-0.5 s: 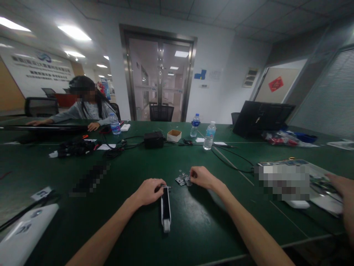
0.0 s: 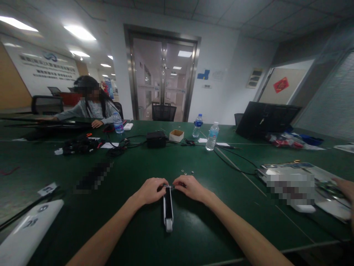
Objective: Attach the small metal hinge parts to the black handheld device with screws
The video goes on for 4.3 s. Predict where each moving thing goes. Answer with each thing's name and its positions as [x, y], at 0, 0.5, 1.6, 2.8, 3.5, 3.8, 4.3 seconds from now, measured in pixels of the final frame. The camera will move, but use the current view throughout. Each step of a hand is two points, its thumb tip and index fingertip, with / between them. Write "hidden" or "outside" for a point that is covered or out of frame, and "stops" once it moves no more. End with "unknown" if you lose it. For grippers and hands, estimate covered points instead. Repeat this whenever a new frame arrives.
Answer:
right hand: [176, 188]/[173, 187] [174, 189]/[172, 188] [192, 183]/[189, 181] [199, 182]/[198, 184] [187, 181]/[184, 180] [177, 188]/[174, 189] [176, 186]/[173, 187]

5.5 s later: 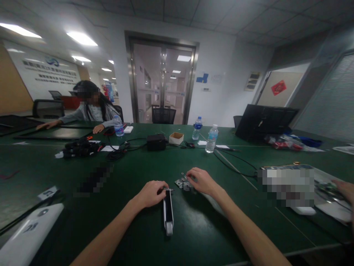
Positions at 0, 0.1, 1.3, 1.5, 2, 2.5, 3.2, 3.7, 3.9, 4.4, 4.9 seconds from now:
small metal hinge bracket: [186, 187] [186, 187] hidden hidden hidden hidden [185, 183] [185, 183] [190, 178] [193, 177] hidden
right hand: [189, 179]/[186, 178] [194, 179]/[191, 179] [176, 190]/[174, 190] [177, 190]/[175, 191] [176, 189]/[173, 191] [176, 191]/[172, 190] [180, 183]/[179, 182] [184, 185]/[183, 184] [189, 179]/[188, 178] [193, 178]/[192, 178] [188, 182]/[186, 182]

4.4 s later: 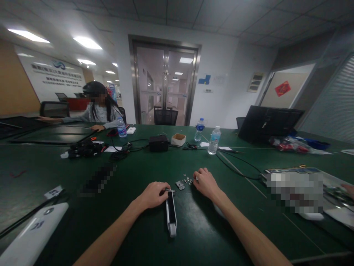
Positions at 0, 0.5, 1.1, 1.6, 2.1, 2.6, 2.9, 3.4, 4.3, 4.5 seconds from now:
right hand: [196, 180]/[195, 180] [191, 183]/[189, 184] [191, 186]/[191, 187] [193, 191]/[192, 190] [182, 190]/[178, 189] [178, 191]/[175, 190] [178, 193]/[178, 193] [178, 194]/[176, 192] [179, 197]/[179, 196] [180, 197]/[179, 195]

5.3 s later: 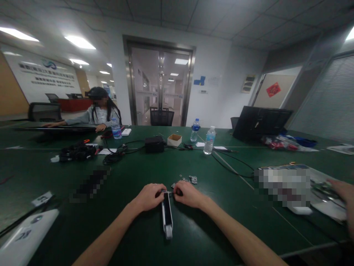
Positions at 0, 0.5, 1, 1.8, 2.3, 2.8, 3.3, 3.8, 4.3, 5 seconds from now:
right hand: [176, 196]/[175, 196] [177, 196]/[176, 195] [178, 198]/[177, 197] [180, 201]/[179, 200] [182, 201]/[181, 200] [182, 200]/[182, 199] [181, 201]/[181, 201] [176, 198]/[176, 198] [177, 197]/[175, 196] [177, 196]/[173, 195]

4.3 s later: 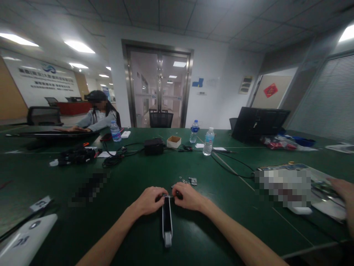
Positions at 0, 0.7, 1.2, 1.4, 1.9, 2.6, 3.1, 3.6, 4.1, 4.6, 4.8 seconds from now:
right hand: [177, 199]/[175, 198] [177, 198]/[173, 197] [174, 198]/[172, 196] [180, 188]/[178, 187] [189, 184]/[187, 184] [188, 184]/[187, 184] [187, 184]/[187, 186] [184, 182]/[183, 183] [181, 192]/[178, 192] [179, 197]/[176, 199] [178, 198]/[176, 199]

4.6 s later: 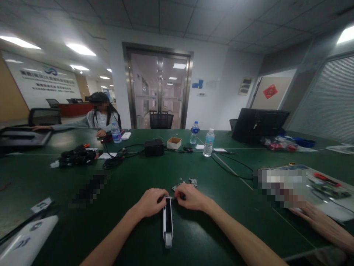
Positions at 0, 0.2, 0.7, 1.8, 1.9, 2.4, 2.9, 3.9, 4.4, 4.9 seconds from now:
black handheld device with white sides: [168, 221] [168, 221] [168, 216] [168, 207] [168, 206] [165, 199] [164, 201] [161, 206] [168, 211] [170, 213]
left hand: [166, 199]/[168, 199] [166, 199]/[168, 200] [166, 195]/[165, 197] [164, 190]/[163, 191] [163, 189]/[162, 190] [159, 186]/[158, 186] [159, 187]/[158, 186] [158, 187]/[158, 188] [165, 191]/[165, 192] [165, 192]/[166, 194]
right hand: [180, 199]/[177, 200] [179, 199]/[177, 200] [177, 202]/[174, 202] [173, 203]/[170, 202] [174, 205]/[171, 203] [173, 204]/[171, 202] [170, 197]/[168, 195] [170, 196]/[168, 190] [177, 186]/[174, 186] [175, 191]/[171, 191]

